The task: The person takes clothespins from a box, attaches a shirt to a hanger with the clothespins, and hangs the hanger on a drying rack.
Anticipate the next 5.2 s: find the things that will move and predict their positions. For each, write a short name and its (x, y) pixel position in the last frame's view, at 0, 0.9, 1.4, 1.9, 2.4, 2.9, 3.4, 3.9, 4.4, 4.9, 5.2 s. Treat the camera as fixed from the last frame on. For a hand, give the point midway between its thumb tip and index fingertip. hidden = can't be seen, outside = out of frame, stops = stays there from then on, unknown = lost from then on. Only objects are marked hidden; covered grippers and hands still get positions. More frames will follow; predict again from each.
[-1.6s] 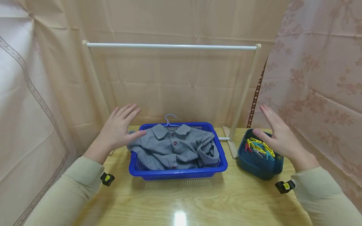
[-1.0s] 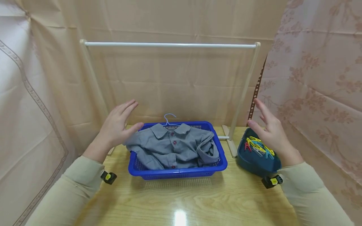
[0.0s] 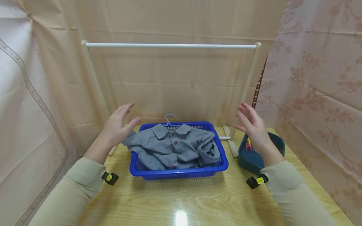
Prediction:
left hand: (137, 111) (135, 116) (134, 119) (135, 124) (134, 131) (134, 139) (131, 141) (130, 140) (131, 141) (130, 137) (129, 138)
right hand: (240, 108) (226, 116) (220, 122) (217, 125) (213, 127) (211, 128) (209, 129) stops

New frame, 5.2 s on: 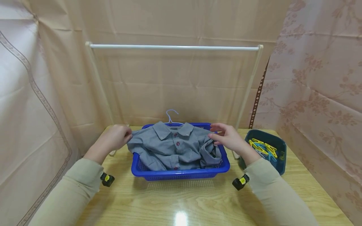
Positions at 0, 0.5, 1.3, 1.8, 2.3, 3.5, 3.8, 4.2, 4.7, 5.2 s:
gray shirt on light blue hanger: (176, 146) (177, 144) (178, 141) (179, 140) (181, 137) (188, 132) stops
left hand: (131, 137) (132, 133) (132, 124) (132, 122) (133, 120) (142, 116) stops
right hand: (210, 130) (211, 130) (221, 123) (229, 122) (240, 121) (268, 118) (273, 117) (272, 115) (270, 117) (267, 118)

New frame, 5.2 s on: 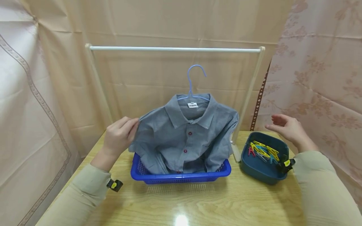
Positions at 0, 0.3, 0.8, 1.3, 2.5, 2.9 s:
right hand: (268, 121) (269, 124) (268, 133) (268, 139) (267, 148) (266, 148)

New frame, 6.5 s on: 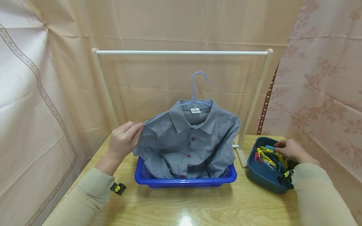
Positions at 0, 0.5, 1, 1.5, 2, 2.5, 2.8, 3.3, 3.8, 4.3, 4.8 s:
turquoise clothespin: (270, 148) (273, 144) (272, 137) (267, 129) (261, 124) (253, 122) (248, 121) (235, 119) (222, 117) (213, 115) (203, 114)
right hand: (275, 149) (278, 142) (277, 135) (273, 128) (268, 124) (261, 122) (256, 121) (244, 118) (231, 117) (222, 114) (211, 112)

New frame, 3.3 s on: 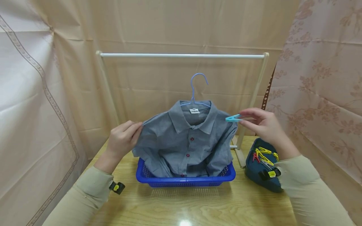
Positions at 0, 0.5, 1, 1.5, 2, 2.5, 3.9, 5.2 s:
turquoise clothespin: (233, 119) (220, 117) (212, 115) (202, 114) (190, 112) (181, 109) (171, 111) (171, 111)
right hand: (241, 118) (228, 117) (220, 114) (210, 112) (198, 112) (190, 111) (178, 112) (176, 111)

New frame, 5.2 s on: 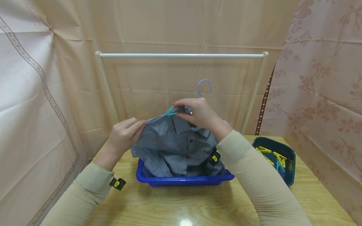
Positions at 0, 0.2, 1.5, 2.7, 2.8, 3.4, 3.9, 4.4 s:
right hand: (176, 111) (176, 112) (181, 109) (235, 96) (238, 96) (253, 102) (261, 113) (266, 125)

